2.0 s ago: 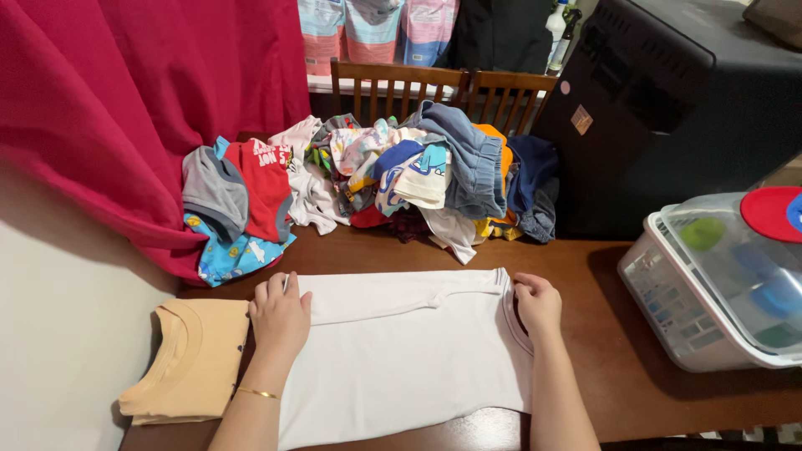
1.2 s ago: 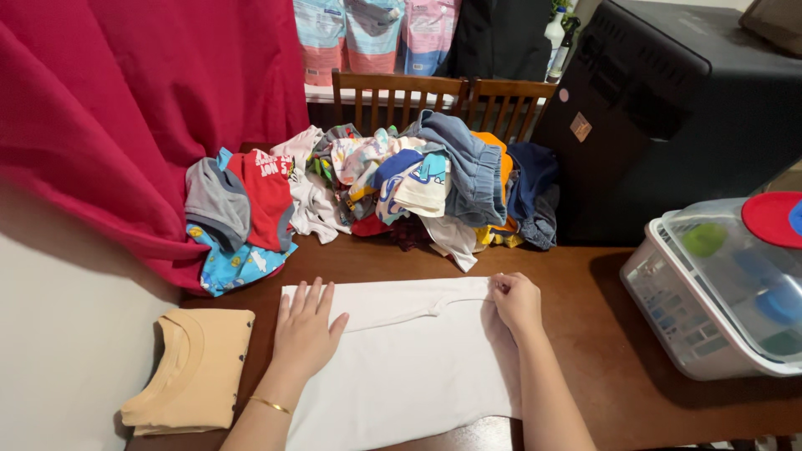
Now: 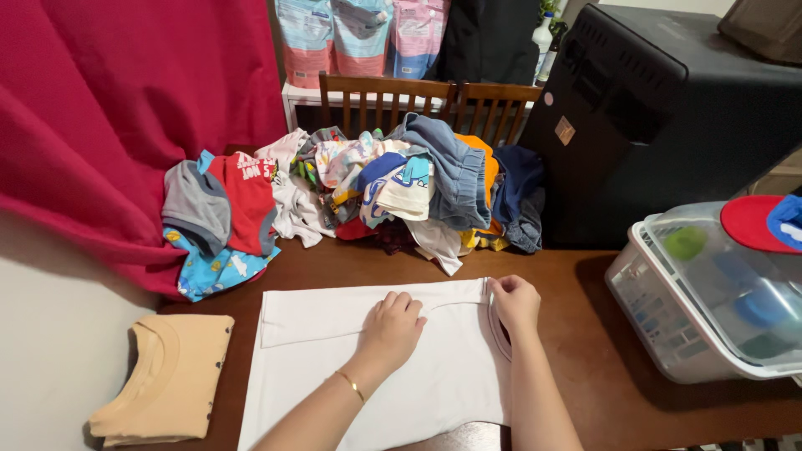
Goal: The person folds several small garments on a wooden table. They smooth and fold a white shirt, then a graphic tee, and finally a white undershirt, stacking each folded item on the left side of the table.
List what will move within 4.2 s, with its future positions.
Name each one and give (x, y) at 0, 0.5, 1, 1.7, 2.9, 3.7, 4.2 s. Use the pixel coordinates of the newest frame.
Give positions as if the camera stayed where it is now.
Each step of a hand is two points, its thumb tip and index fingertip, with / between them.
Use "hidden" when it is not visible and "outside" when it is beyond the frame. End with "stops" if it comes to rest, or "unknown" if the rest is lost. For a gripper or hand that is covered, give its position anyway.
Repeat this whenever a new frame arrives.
white graphic T-shirt: (378, 363) (382, 365) (381, 366) (384, 365) (383, 363) (385, 341) (390, 343)
left hand: (423, 325)/(419, 315) (425, 324)/(421, 312) (422, 330)/(416, 304) (336, 327)/(315, 294) (332, 317)/(317, 288) (301, 276)/(301, 266) (383, 387)/(381, 343)
right hand: (492, 282)/(496, 289) (485, 283)/(493, 285) (491, 285)/(496, 288) (490, 285)/(495, 289) (464, 294)/(466, 292) (468, 276)/(474, 264) (421, 374)/(430, 331)

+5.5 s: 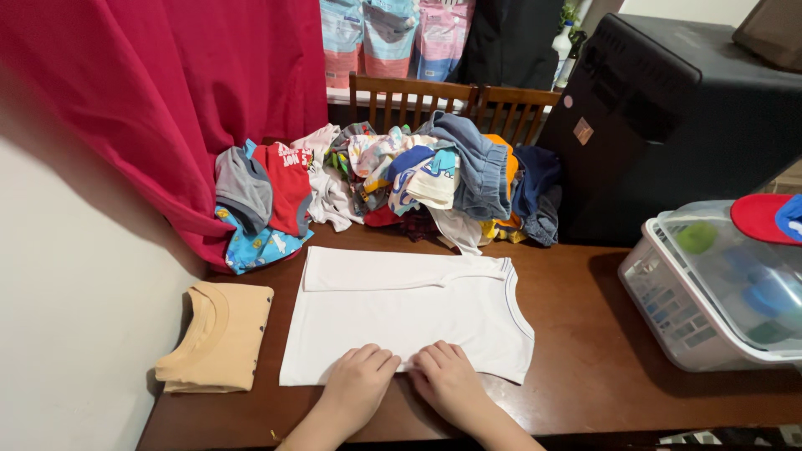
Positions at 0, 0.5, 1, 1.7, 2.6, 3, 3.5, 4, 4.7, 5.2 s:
white graphic T-shirt: (407, 313) (412, 313) (409, 312) (411, 296) stops
left hand: (390, 373)/(397, 359) (327, 369)/(340, 354) (289, 349)/(295, 336) (312, 318)/(317, 296) (442, 314)/(447, 308) (457, 327)/(450, 312) (463, 306)/(462, 297) (439, 306)/(437, 293) (401, 308)/(390, 300) (373, 297)/(361, 297)
right hand: (415, 373)/(417, 363) (466, 361)/(461, 354) (532, 354)/(527, 344) (525, 333)/(510, 316) (520, 318)/(519, 308) (520, 320)/(520, 310) (532, 323)/(523, 311) (526, 316)/(521, 311) (466, 308)/(470, 307) (456, 306)/(463, 306)

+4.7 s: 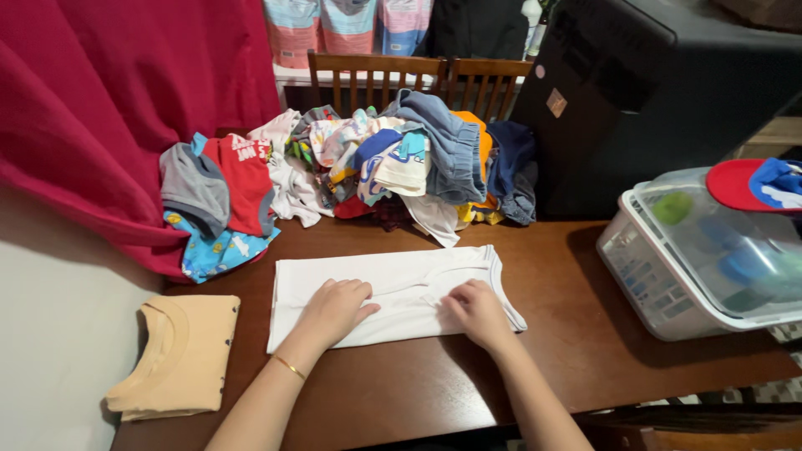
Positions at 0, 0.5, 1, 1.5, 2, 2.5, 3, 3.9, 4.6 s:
left hand: (377, 308)/(365, 301) (347, 300)/(333, 301) (321, 296)/(293, 298) (288, 300)/(280, 297) (390, 330)/(393, 296) (365, 352)/(361, 312) (355, 346)/(334, 311) (477, 366)/(484, 327) (444, 344)/(440, 311)
right hand: (445, 301)/(449, 298) (435, 299)/(442, 298) (427, 317)/(421, 305) (396, 346)/(408, 296) (391, 345)/(396, 297) (404, 354)/(403, 311) (477, 315)/(480, 291) (522, 318)/(526, 305) (529, 327)/(525, 310)

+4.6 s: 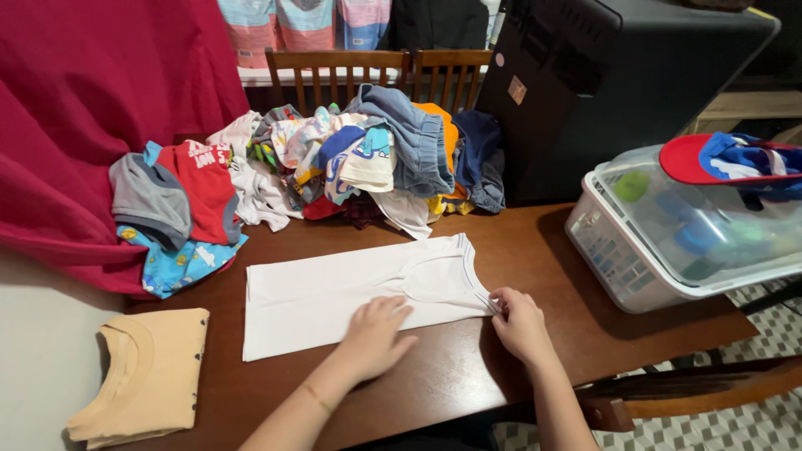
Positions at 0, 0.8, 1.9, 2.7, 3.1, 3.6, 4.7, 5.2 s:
white graphic T-shirt: (363, 293) (367, 293) (364, 295) (388, 288) (398, 288) stops
left hand: (414, 338)/(410, 306) (280, 310)/(251, 285) (263, 303)/(261, 276) (337, 292)/(324, 249) (319, 282)/(320, 267) (348, 316)/(324, 270) (314, 286)/(301, 265) (326, 293)/(312, 306)
right hand: (498, 314)/(494, 298) (445, 290)/(442, 280) (331, 334)/(317, 272) (368, 252)/(345, 267) (356, 288)/(356, 258) (361, 289)/(363, 257) (329, 305)/(354, 260) (330, 305)/(354, 262)

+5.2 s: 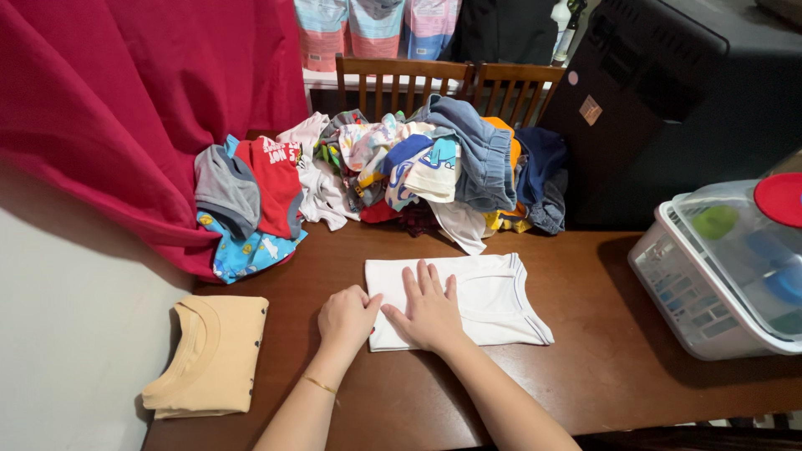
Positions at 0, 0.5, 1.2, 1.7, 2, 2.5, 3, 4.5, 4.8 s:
white graphic T-shirt: (454, 302) (453, 303) (421, 302) (385, 309) (384, 325) (402, 319) (400, 321) stops
left hand: (381, 297)/(366, 309) (379, 293)/(369, 279) (353, 302)/(344, 281) (317, 352)/(291, 314) (334, 356)/(332, 341) (363, 311)/(357, 298) (359, 357)/(369, 306) (390, 325)/(390, 295) (390, 336)/(383, 293)
right hand: (385, 310)/(410, 269) (386, 309)/(412, 270) (359, 365)/(375, 309) (377, 341)/(365, 339) (410, 338)/(394, 337) (435, 323)/(430, 313) (442, 349)/(437, 300) (394, 316)/(388, 291) (385, 333)/(396, 290)

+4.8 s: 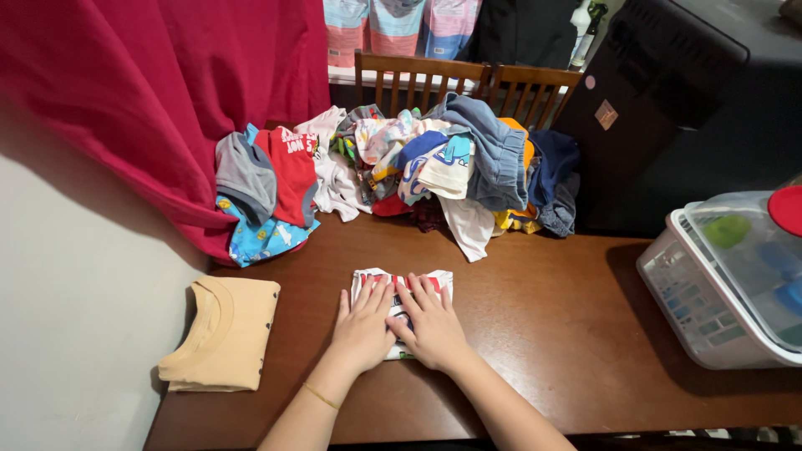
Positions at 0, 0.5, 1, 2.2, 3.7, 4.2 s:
white graphic T-shirt: (401, 312) (401, 312) (401, 314) (406, 294) (385, 297) (384, 298)
left hand: (394, 326)/(389, 284) (389, 364)/(364, 276) (373, 297)/(350, 289) (343, 275)/(362, 292) (351, 292)/(343, 272) (349, 294)/(348, 276)
right hand: (390, 321)/(402, 280) (401, 376)/(416, 280) (404, 310)/(423, 277) (404, 296)/(398, 281) (429, 295)/(424, 274) (434, 309)/(424, 264)

